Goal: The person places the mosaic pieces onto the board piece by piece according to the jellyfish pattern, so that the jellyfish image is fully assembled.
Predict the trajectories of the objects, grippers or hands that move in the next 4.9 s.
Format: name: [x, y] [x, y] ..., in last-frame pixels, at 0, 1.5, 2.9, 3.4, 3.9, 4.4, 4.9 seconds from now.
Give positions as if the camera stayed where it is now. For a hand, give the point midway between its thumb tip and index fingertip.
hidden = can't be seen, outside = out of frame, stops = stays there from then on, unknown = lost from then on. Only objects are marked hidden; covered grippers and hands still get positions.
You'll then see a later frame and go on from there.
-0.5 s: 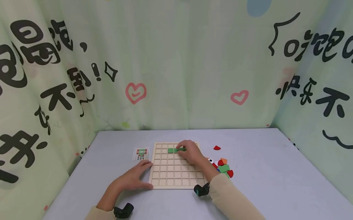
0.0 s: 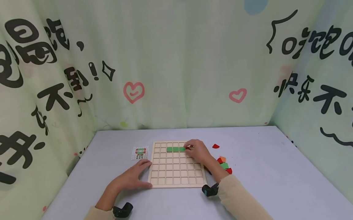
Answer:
red quarter-circle tile: [216, 146] [216, 147] [206, 151] [206, 151] [205, 152] [198, 150] [191, 150]
right hand: [189, 148] [218, 146] [209, 150] [210, 150] [209, 150] [202, 149] [194, 149]

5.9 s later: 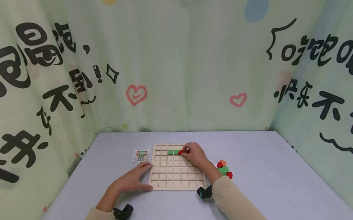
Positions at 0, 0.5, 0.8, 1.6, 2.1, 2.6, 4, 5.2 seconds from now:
red quarter-circle tile: [181, 152] [181, 153] [178, 153] [171, 152] [168, 152] [165, 152] stops
right hand: [186, 152] [186, 152] [184, 152] [177, 151] [174, 151] [171, 151] [187, 153] [210, 159]

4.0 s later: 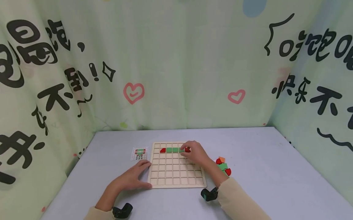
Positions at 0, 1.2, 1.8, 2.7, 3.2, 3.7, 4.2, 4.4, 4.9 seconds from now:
orange square tile: hidden [205, 158] [205, 159] [203, 156] [193, 156] [192, 157] [189, 155] stops
right hand: [185, 151] [208, 156] [209, 158] [206, 155] [197, 156] [196, 156] [194, 154] [193, 154] [201, 154]

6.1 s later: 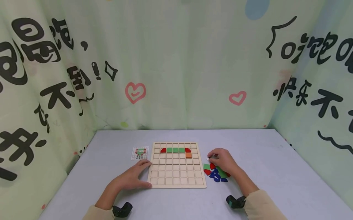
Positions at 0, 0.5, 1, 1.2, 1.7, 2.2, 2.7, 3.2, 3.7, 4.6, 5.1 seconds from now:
round white eye tile: [210, 160] [205, 158] [205, 158] [205, 159] [204, 157] [195, 155] [190, 155] [189, 156] [188, 156] [184, 156] [182, 156]
right hand: [212, 157] [208, 157] [207, 157] [207, 157] [206, 156] [199, 155] [193, 155] [192, 155] [192, 156] [188, 156] [187, 155]

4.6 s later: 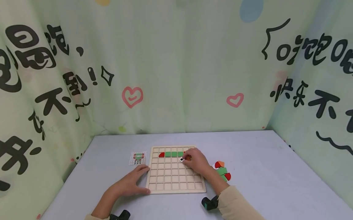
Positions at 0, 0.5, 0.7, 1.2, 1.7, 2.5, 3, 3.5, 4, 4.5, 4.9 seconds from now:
round white eye tile: hidden hidden hidden hidden hidden [215, 166] [215, 166] [214, 165] [211, 163] stops
right hand: [187, 159] [185, 159] [186, 159] [193, 158] [202, 158] [217, 164] [218, 166] [215, 165] [214, 157] [212, 161] [210, 161]

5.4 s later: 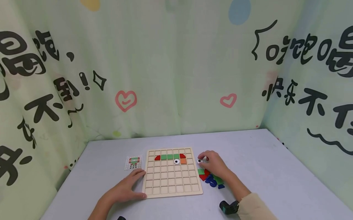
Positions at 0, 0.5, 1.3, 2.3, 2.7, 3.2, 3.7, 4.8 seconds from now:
round white eye tile: [200, 161] [189, 161] [176, 161] [165, 162] stops
right hand: [202, 160] [192, 160] [180, 161] [170, 162] [168, 162] [177, 161] [197, 160] [218, 163]

